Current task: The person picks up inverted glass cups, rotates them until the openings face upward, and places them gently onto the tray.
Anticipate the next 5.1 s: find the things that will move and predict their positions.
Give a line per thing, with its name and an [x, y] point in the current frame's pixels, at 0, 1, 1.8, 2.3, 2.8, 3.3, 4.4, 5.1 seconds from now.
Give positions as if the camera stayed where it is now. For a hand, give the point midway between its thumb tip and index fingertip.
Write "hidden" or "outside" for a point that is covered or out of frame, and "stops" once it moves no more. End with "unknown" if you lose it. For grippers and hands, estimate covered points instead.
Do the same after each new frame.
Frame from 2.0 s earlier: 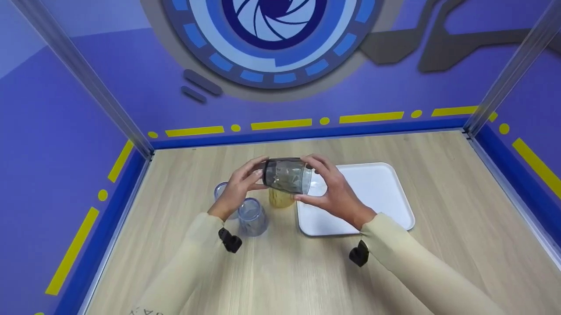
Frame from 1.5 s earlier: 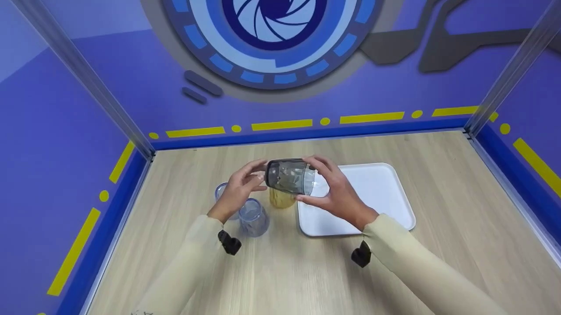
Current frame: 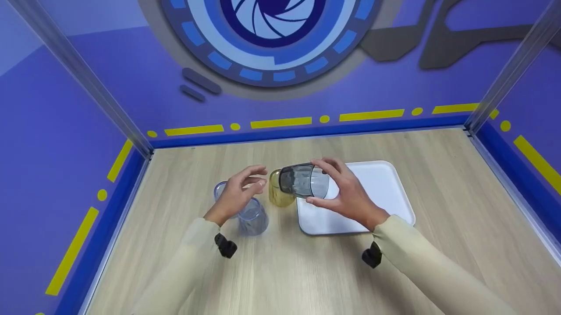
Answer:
dark gray glass cup: [303, 180] [310, 185] [311, 189] [311, 192] [312, 194] [314, 199] [316, 206] [320, 206]
left hand: [270, 178] [265, 184] [262, 188] [260, 191] [259, 194] [260, 198] [263, 210] [263, 213]
right hand: [312, 184] [316, 188] [316, 191] [315, 194] [315, 197] [314, 202] [313, 209] [316, 210]

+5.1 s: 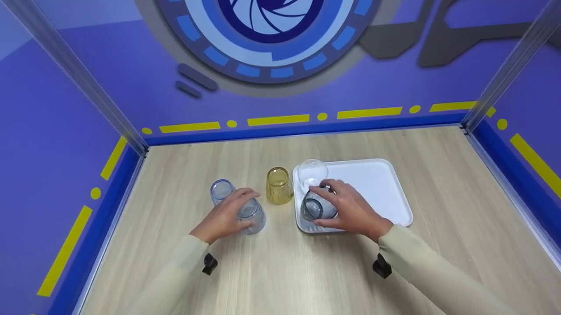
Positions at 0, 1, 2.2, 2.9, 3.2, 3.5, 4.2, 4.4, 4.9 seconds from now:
light blue glass cup: [252, 215] [252, 215] [257, 210] [260, 206] [262, 204] [265, 202] [275, 199] [276, 200] [280, 199]
left hand: [261, 211] [260, 212] [260, 202] [259, 197] [260, 195] [261, 195] [264, 191] [265, 192] [269, 191]

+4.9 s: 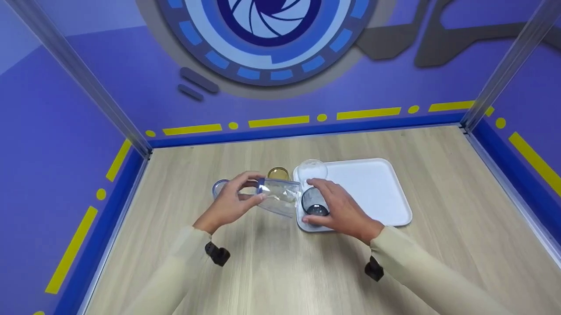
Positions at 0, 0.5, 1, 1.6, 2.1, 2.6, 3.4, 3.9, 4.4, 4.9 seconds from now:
light blue glass cup: [280, 197] [282, 196] [286, 197] [287, 196] [289, 195] [289, 193] [295, 188] [297, 185] [302, 182] [308, 180]
left hand: [269, 189] [271, 190] [275, 190] [276, 190] [277, 189] [275, 186] [265, 184] [256, 183] [252, 183] [249, 185]
right hand: [308, 203] [307, 202] [305, 202] [304, 202] [304, 201] [306, 199] [311, 195] [315, 192] [319, 189] [324, 187]

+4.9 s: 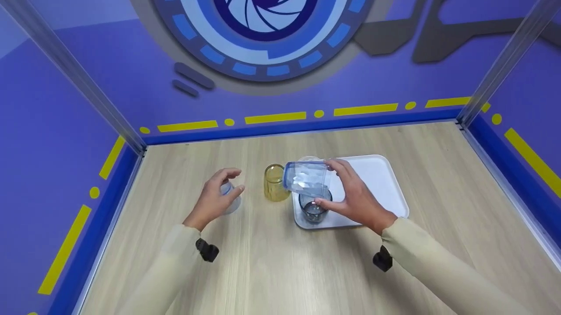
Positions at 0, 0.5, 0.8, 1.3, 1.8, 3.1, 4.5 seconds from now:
light blue glass cup: [306, 178] [310, 177] [312, 176] [314, 174] [318, 173] [329, 171] [338, 169]
left hand: [246, 183] [243, 185] [240, 186] [237, 187] [234, 188] [233, 189] [241, 188]
right hand: [321, 184] [324, 183] [326, 182] [329, 181] [332, 179] [343, 177] [346, 174]

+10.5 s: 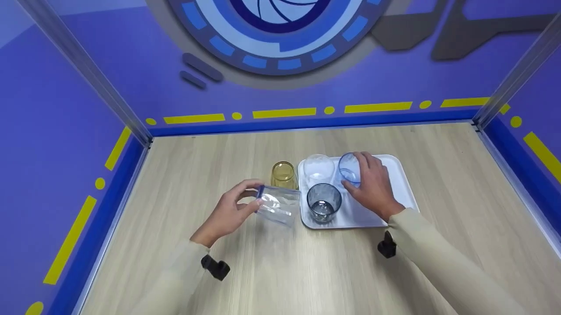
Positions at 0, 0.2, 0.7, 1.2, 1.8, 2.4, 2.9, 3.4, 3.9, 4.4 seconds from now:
clear gray-blue glass cup: [279, 204] [280, 205] [282, 207] [282, 207] [284, 208] [285, 206] [288, 203] [290, 200] [291, 198] [292, 196]
left hand: [267, 196] [268, 197] [270, 198] [270, 199] [271, 199] [273, 197] [275, 195] [277, 193] [279, 191] [279, 189]
right hand: [350, 172] [349, 172] [348, 171] [348, 171] [347, 172] [349, 171] [352, 171] [349, 172] [347, 174] [341, 179]

